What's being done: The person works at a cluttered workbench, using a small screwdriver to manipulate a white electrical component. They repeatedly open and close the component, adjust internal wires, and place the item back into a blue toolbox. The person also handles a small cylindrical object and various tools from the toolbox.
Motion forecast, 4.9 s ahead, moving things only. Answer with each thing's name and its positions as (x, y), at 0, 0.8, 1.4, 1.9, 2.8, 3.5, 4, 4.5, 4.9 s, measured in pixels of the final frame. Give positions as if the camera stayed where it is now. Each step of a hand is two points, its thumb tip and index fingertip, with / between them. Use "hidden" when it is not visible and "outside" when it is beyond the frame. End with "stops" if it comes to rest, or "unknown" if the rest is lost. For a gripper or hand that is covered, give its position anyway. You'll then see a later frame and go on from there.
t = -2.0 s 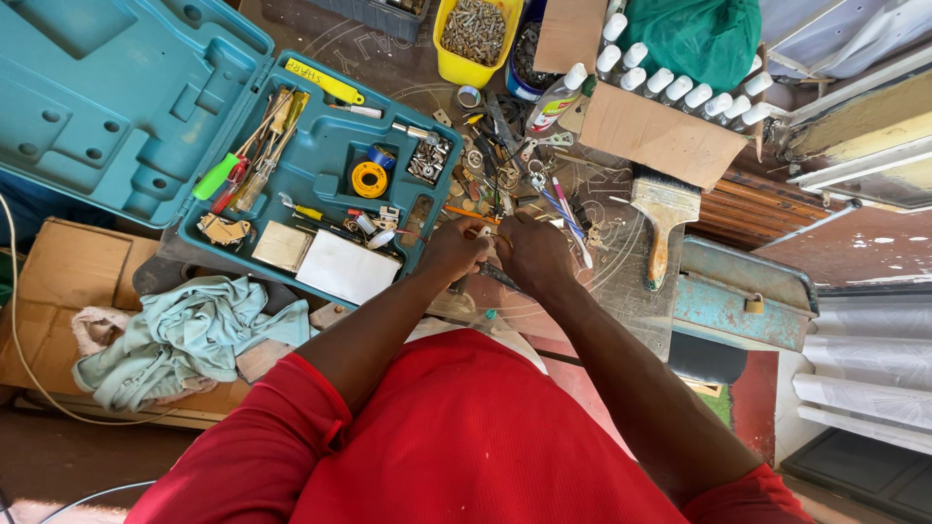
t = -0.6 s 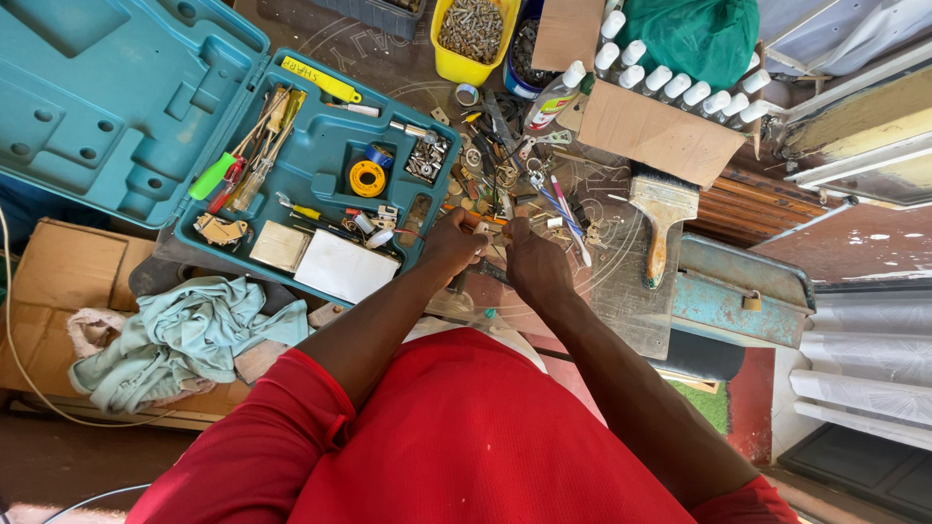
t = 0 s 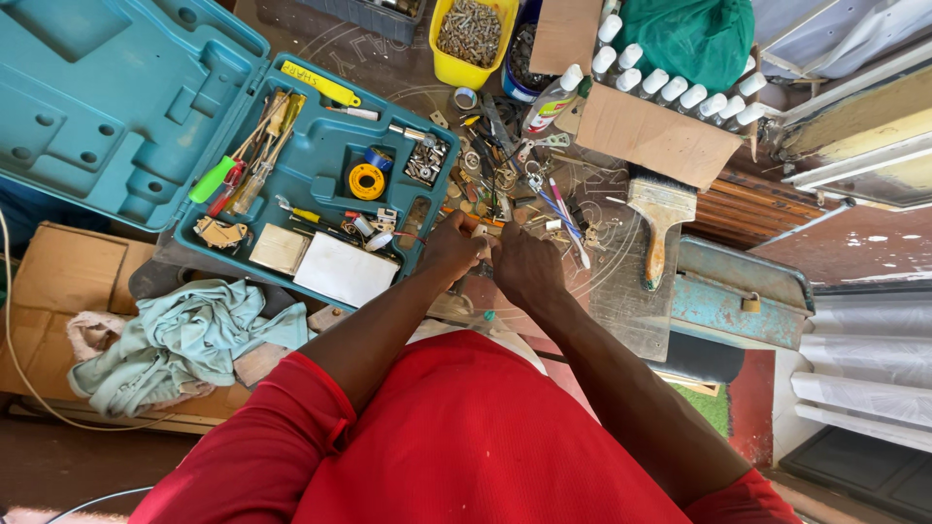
white electrical component with red and black wires: (481, 231) (480, 234) (479, 232) (481, 233) (478, 237) (438, 207) (389, 224) (420, 236) (386, 222)
left hand: (487, 239)/(480, 230) (488, 241)/(477, 231) (486, 243)/(475, 231) (487, 242)/(475, 230) (486, 245)/(476, 233) (436, 201)/(447, 187) (387, 235)/(389, 216) (357, 197)/(363, 201) (321, 206)/(327, 192)
right hand: (491, 241)/(509, 240) (505, 233)/(516, 240) (498, 233)/(514, 238) (499, 238)/(517, 242) (509, 237)/(513, 253) (492, 231)/(473, 225) (398, 192)/(391, 222) (410, 218)/(404, 211) (367, 208)/(367, 200)

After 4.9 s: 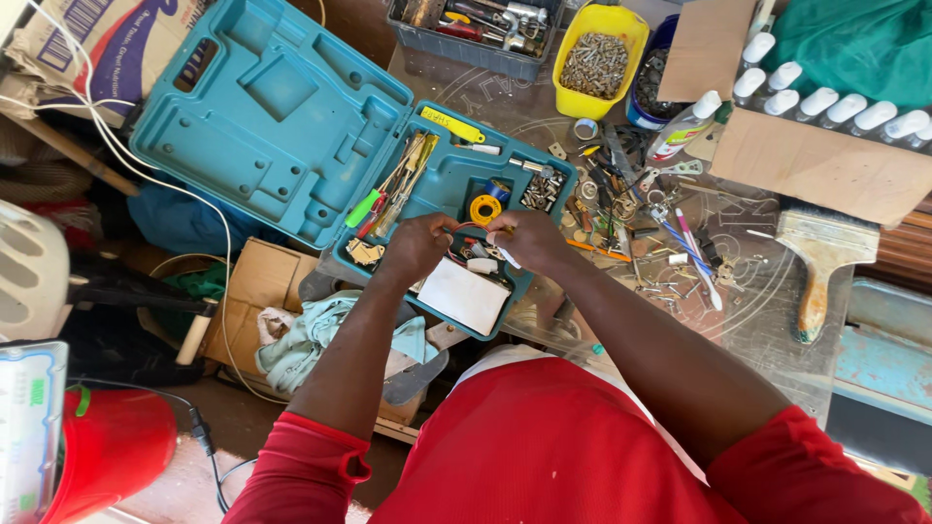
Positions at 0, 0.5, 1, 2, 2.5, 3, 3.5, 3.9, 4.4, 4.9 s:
white electrical component with red and black wires: (505, 253) (464, 262) (473, 261) (476, 264) (476, 264) (473, 262) (470, 262) stops
green-handled screwdriver: (366, 205) (366, 205) (366, 205) (366, 205) (366, 205) (366, 205) (366, 205) (366, 205) (377, 212) (381, 217)
left hand: (450, 237)/(456, 224) (432, 236)/(441, 237) (452, 248)/(453, 244) (463, 260)/(464, 255) (459, 254)/(470, 242) (456, 249)/(456, 248) (457, 222)/(453, 226) (370, 212)/(361, 195) (379, 221)/(367, 213) (402, 226)/(388, 221)
right hand: (489, 240)/(490, 232) (476, 264)/(459, 256) (491, 271)/(491, 265) (487, 271)/(482, 257) (490, 269)/(487, 268) (488, 269)/(487, 267) (493, 266)/(489, 219) (469, 250)/(459, 209) (462, 253)/(462, 227) (469, 259)/(468, 232)

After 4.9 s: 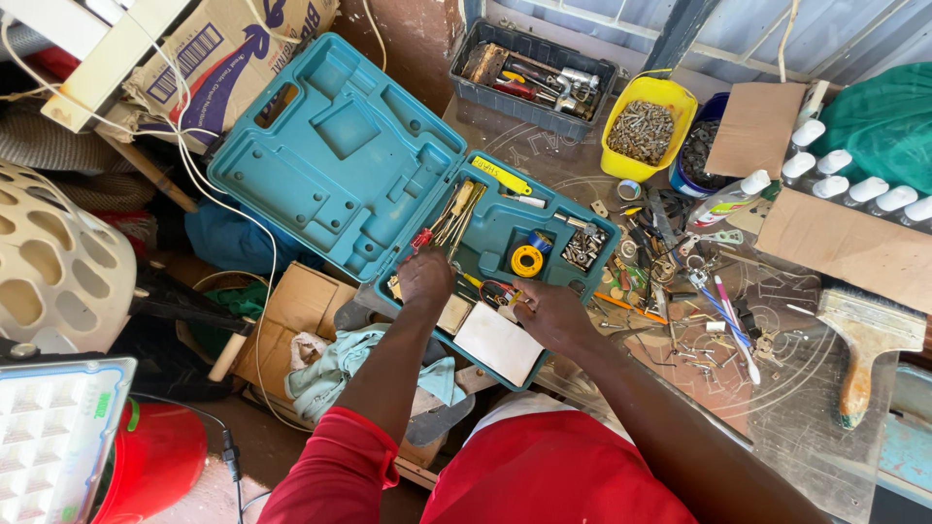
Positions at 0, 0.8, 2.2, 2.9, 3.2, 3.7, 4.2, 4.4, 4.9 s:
left hand: (450, 267)/(437, 261) (426, 251)/(418, 245) (449, 234)/(442, 223) (592, 292)/(594, 283) (607, 321)/(607, 310) (542, 326)/(545, 317) (487, 308)/(488, 301) (426, 299)/(423, 291) (420, 292)/(414, 295)
right hand: (515, 307)/(516, 281) (524, 313)/(526, 286) (560, 316)/(557, 273) (683, 316)/(685, 306) (651, 284)/(647, 275) (629, 264)/(636, 258) (487, 299)/(486, 288) (493, 291)/(488, 276) (512, 298)/(509, 289)

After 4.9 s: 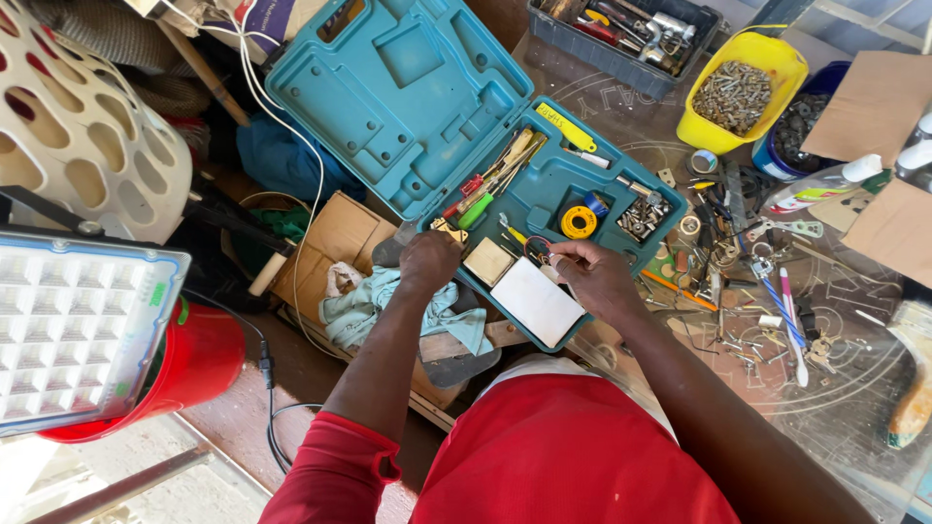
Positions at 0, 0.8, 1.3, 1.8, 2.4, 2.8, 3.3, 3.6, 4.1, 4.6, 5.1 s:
thin black wire: hidden (730, 299) (738, 293) (740, 298) (712, 287) (659, 269) (596, 254) (564, 238) (532, 230) (495, 221) (469, 214)
left hand: (460, 244)/(453, 246) (664, 294)/(663, 294) (664, 305)/(664, 301) (731, 281)/(726, 299) (704, 270)/(714, 273) (624, 228)/(639, 233) (568, 234)/(568, 226) (526, 235)/(526, 232) (517, 228)/(522, 227) (475, 204)/(479, 209) (444, 220)/(442, 211)
right hand: (554, 262)/(552, 253) (718, 310)/(722, 300) (736, 305)/(739, 293) (759, 337)/(758, 310) (733, 309)/(722, 295) (687, 297)/(673, 288) (651, 290)/(640, 276) (604, 251)/(599, 239) (554, 243)/(549, 228) (518, 234)/(517, 225) (496, 213)/(491, 206)

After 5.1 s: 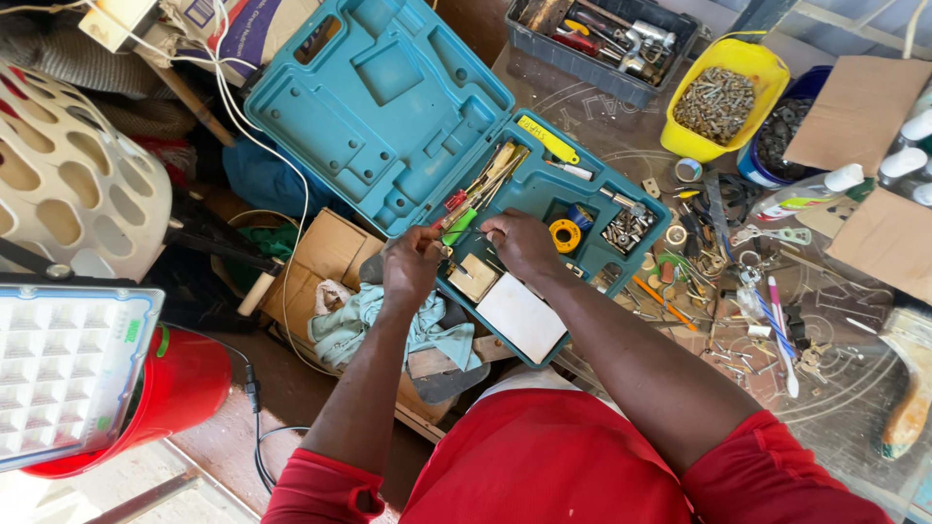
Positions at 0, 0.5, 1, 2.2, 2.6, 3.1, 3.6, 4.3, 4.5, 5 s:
thin black wire: (463, 237) (472, 219) (486, 231) (492, 235) (494, 233) (495, 234) (495, 235) (492, 235) (495, 236) (509, 238)
left hand: (437, 245)/(436, 235) (433, 231)/(435, 220) (450, 258)/(450, 238) (461, 259)/(463, 236) (462, 260)/(468, 232) (461, 249)/(459, 240) (462, 258)/(461, 249) (458, 259)/(468, 238) (465, 260)/(470, 246) (553, 267)/(554, 244)
right hand: (490, 236)/(485, 229) (496, 214)/(494, 207) (508, 223)/(508, 219) (504, 234)/(506, 230) (504, 233)/(510, 230) (503, 233)/(514, 226) (507, 235)/(497, 225) (504, 236)/(495, 225) (505, 234)/(498, 225) (564, 239)/(564, 227)

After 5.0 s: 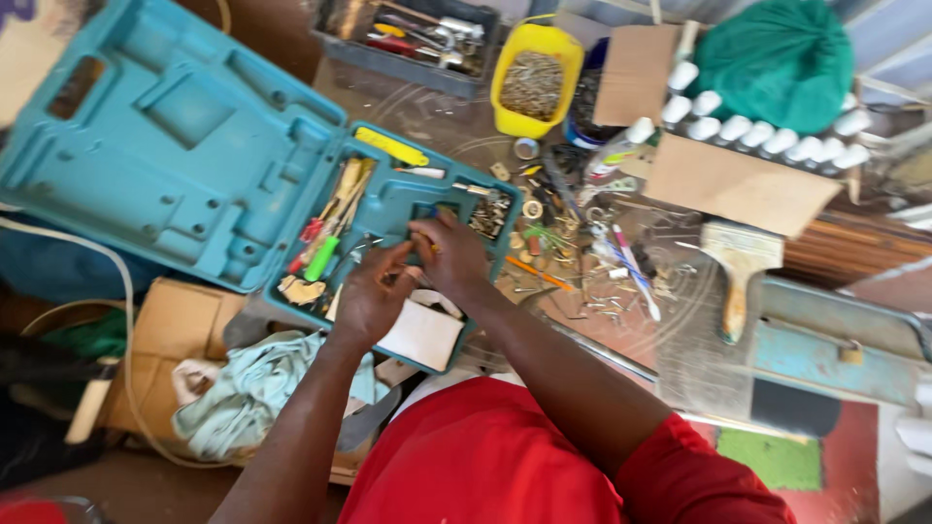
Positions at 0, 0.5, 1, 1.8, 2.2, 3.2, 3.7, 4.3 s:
small black cylindrical part: hidden hidden (521, 256) (483, 268) (422, 265) (268, 298) (278, 305) (312, 299)
left hand: (413, 272)/(407, 248) (511, 286)/(515, 271) (507, 247)/(513, 231) (483, 271)/(484, 255) (433, 268)/(430, 252) (275, 289)/(263, 288) (280, 300)/(274, 300) (315, 311)/(302, 314)
right hand: (417, 239)/(413, 227) (535, 231)/(543, 216) (533, 258)/(527, 242) (547, 204)/(544, 189) (541, 204)/(541, 193) (342, 243)/(340, 232) (326, 270)/(331, 266) (335, 272)/(329, 272)

